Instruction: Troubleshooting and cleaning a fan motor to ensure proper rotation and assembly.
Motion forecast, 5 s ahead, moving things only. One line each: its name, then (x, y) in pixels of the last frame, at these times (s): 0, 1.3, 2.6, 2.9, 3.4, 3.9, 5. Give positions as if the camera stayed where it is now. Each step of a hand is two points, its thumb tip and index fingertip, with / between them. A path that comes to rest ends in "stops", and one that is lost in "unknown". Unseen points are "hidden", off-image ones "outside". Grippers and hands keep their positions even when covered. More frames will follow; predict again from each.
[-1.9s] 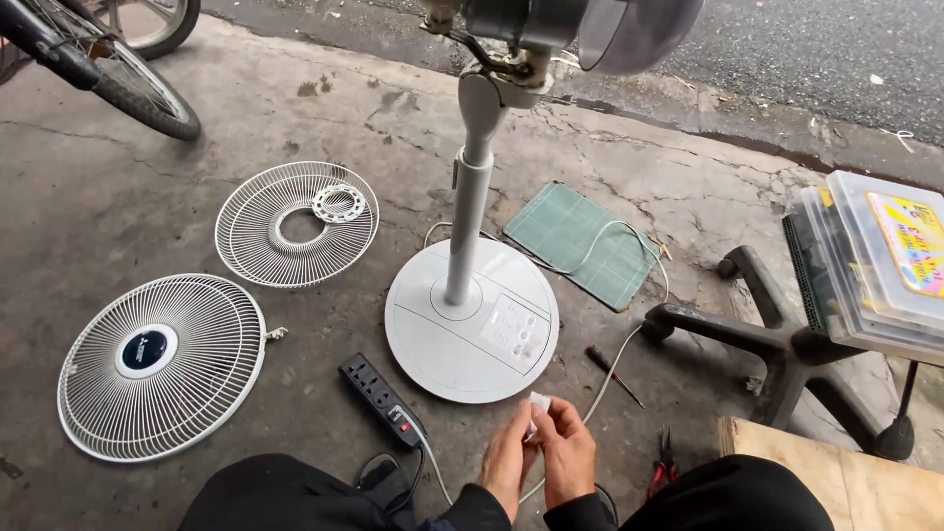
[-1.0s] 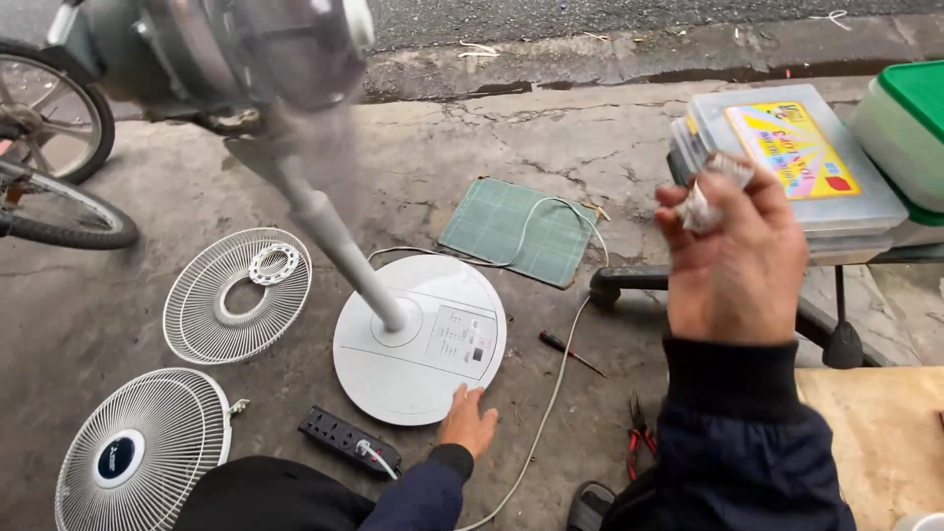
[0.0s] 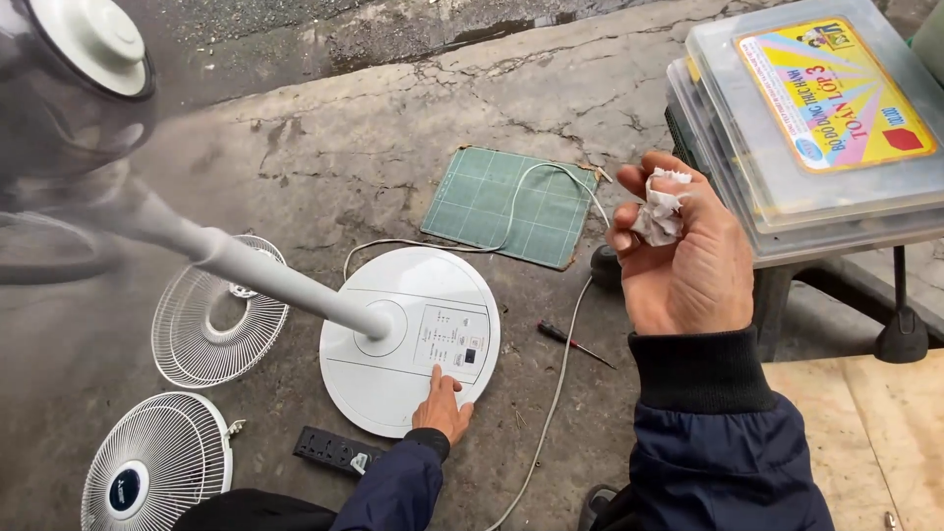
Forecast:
crumpled white tissue: (661, 208) (523, 193) (484, 220) (484, 222) (488, 220) (492, 218) (494, 214)
left hand: (469, 405)/(457, 395) (484, 407)/(473, 393) (487, 404)/(477, 385) stops
right hand: (657, 186)/(652, 163) (528, 218)/(534, 95) (494, 243)/(477, 120) (497, 243)/(480, 122) (502, 250)/(484, 121) (504, 251)/(489, 120) (504, 230)/(492, 121)

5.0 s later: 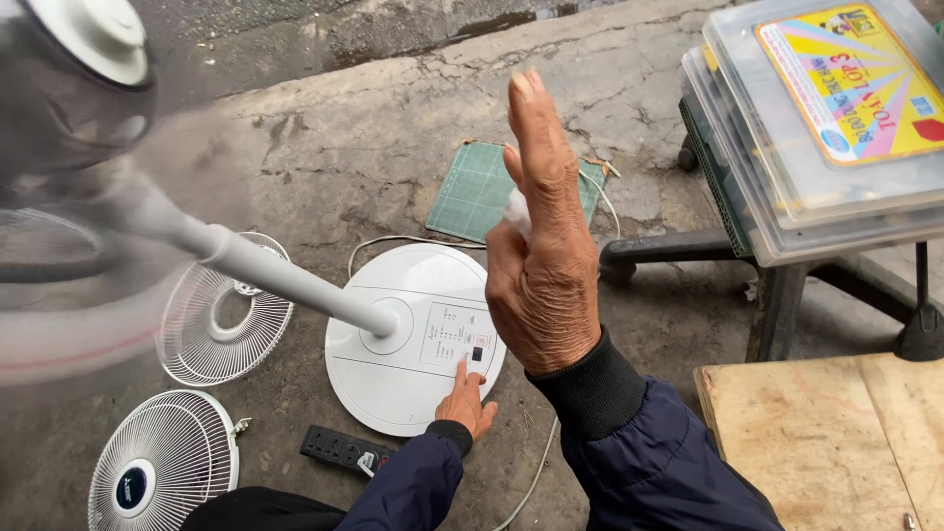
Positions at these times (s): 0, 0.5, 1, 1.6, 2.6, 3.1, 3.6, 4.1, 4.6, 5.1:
white pedestal fan: (245, 261) (245, 261) (245, 261) (245, 261) (251, 252) (245, 248) (197, 279) stops
crumpled white tissue: (516, 211) (468, 43) (437, 73) (407, 102) (534, 246) (523, 247) (504, 266) (499, 263) (495, 258) (480, 273)
left hand: (494, 407)/(483, 386) (529, 470)/(521, 439) (431, 508)/(422, 488) (318, 344)/(275, 312) (301, 248)/(281, 240) (303, 251)/(293, 229) (352, 356)/(342, 333) outside outside outside/(164, 491)
right hand: (525, 228)/(518, 111) (478, 68)/outside outside (383, 134)/outside (529, 254)/(528, 160) (519, 256)/(512, 167) (497, 273)/(476, 192) (493, 270)/(466, 195) (485, 272)/(462, 196) (476, 290)/(435, 217)

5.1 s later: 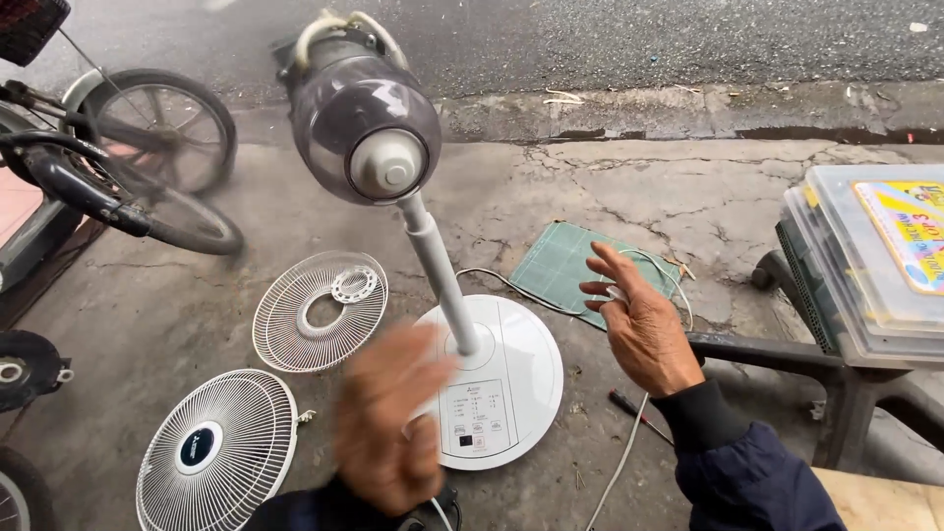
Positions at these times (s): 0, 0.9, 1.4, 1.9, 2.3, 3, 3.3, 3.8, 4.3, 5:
left hand: (431, 403)/(439, 354) (470, 492)/(471, 476) (469, 481)/(468, 467) stops
right hand: (612, 305)/(590, 247) (656, 349)/(617, 315) (645, 350)/(609, 323) stops

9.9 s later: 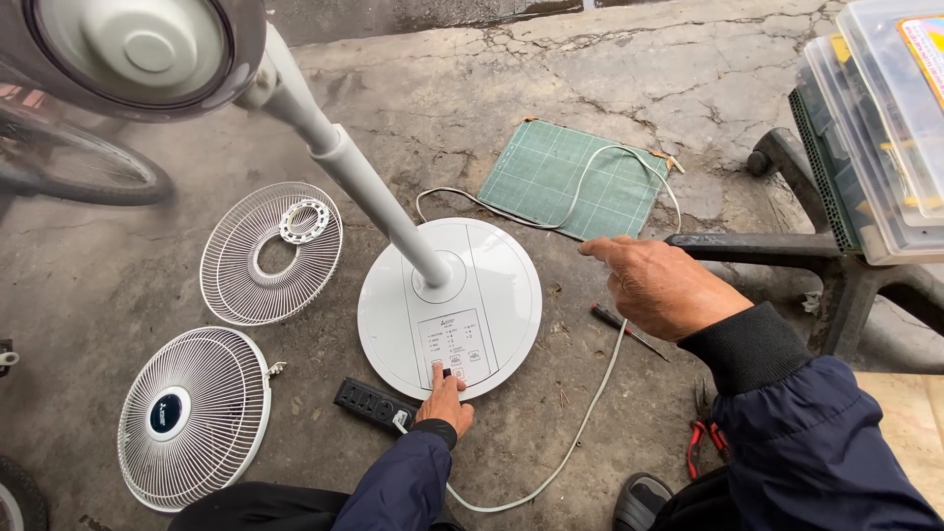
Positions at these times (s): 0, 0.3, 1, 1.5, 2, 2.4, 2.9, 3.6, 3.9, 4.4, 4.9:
left hand: (463, 410)/(463, 393) (462, 410)/(463, 393) (463, 409)/(463, 393) (464, 411)/(463, 397) (463, 412)/(463, 398) (463, 413)/(463, 398) (464, 413)/(463, 398) (468, 423)/(466, 407) (470, 426)/(468, 411) (480, 427)/(477, 411) (488, 428)/(486, 410)

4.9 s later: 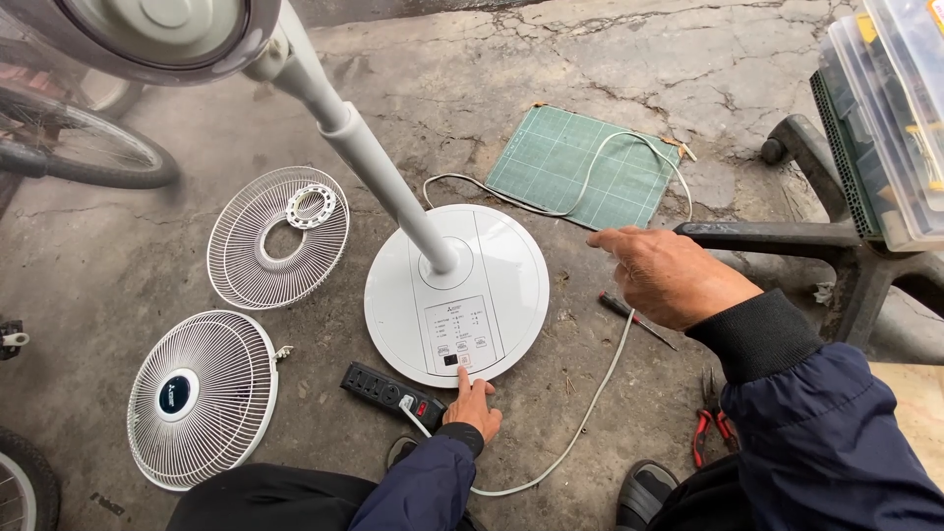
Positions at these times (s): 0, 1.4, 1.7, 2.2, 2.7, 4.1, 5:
white pedestal fan: (357, 143) (357, 143) (357, 143) (357, 143) (357, 143) (381, 145) (389, 142)
left hand: (493, 414)/(492, 396) (479, 409)/(475, 395) (475, 401)/(471, 387) (484, 403)/(482, 387) (466, 361)/(454, 345) (422, 119)/(374, 146) (447, 281)/(437, 258)
right hand: (631, 269)/(590, 243) (633, 270)/(593, 245) (629, 265)/(600, 255) (629, 264)/(602, 256) (627, 263)/(605, 261) (661, 265)/(633, 235) (516, 321)/(495, 292)

